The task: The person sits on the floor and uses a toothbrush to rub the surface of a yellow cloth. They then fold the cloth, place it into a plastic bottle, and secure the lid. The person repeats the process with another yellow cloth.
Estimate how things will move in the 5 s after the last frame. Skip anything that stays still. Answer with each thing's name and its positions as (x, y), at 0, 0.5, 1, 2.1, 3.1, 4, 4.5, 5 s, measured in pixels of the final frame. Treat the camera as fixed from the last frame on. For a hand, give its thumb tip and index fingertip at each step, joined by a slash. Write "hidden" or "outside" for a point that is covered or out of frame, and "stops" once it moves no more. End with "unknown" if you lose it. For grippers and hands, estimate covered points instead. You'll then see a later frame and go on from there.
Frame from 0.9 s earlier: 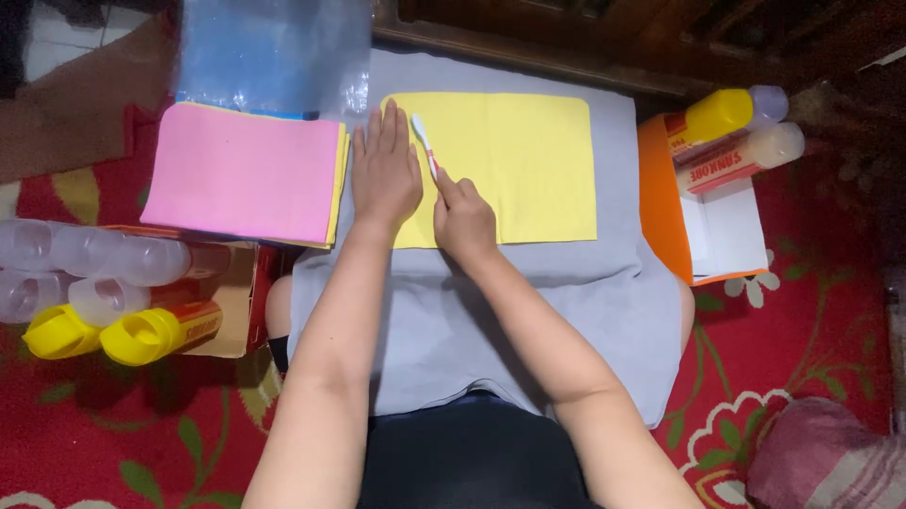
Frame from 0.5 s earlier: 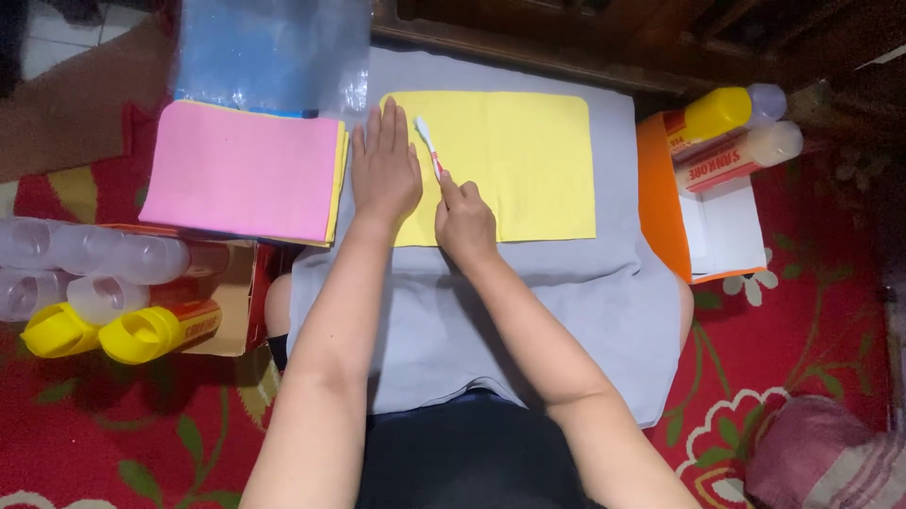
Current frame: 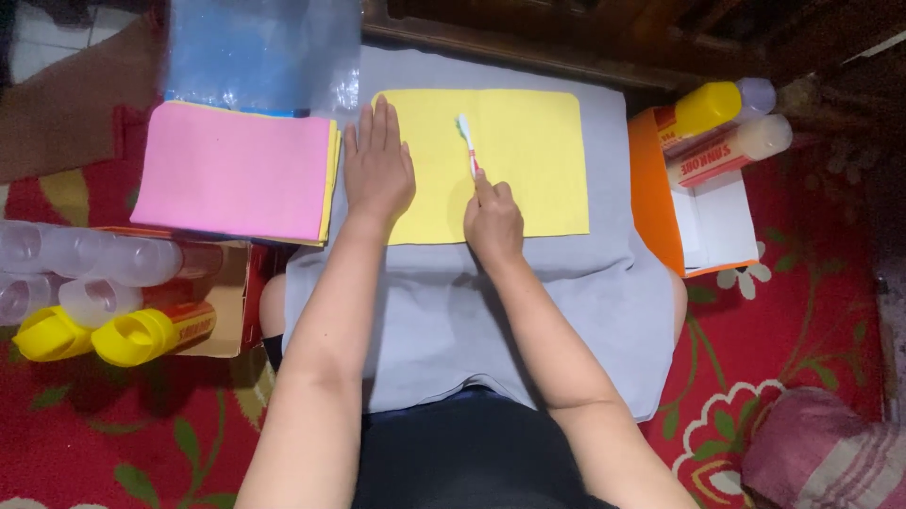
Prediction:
white and red toothbrush: (473, 160) (507, 160) (556, 161) (516, 163) (436, 179) (480, 178) (493, 178) (520, 178)
right hand: (481, 197)/(480, 172) (511, 196)/(511, 174) (557, 195)/(559, 174) (522, 198)/(521, 172) (446, 213)/(444, 189) (489, 210)/(487, 191) (501, 210)/(499, 193) (525, 212)/(524, 193)

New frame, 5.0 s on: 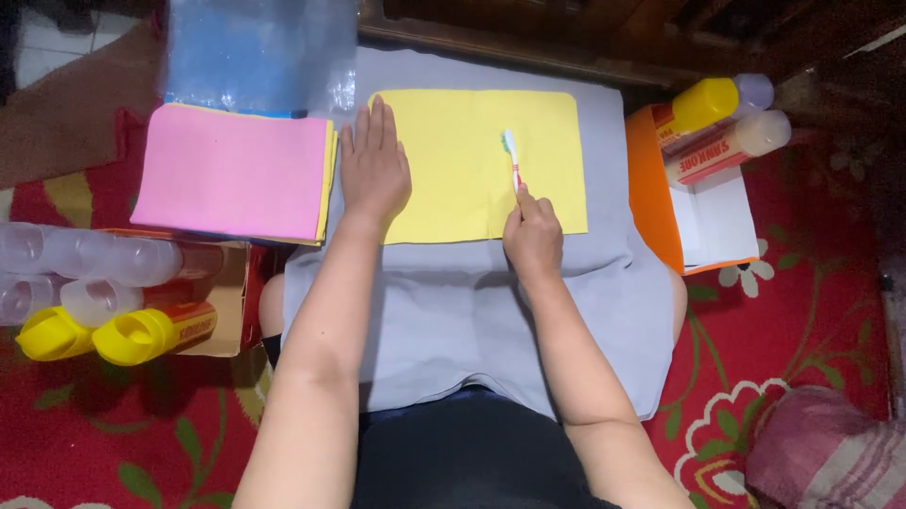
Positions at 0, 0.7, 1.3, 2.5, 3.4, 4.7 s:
white and red toothbrush: (517, 175) (559, 174) (581, 174) (427, 192) (452, 193) (518, 192)
right hand: (522, 210)/(521, 191) (559, 208)/(562, 190) (576, 207)/(580, 190) (438, 226)/(435, 203) (461, 225)/(460, 207) (523, 224)/(521, 203)

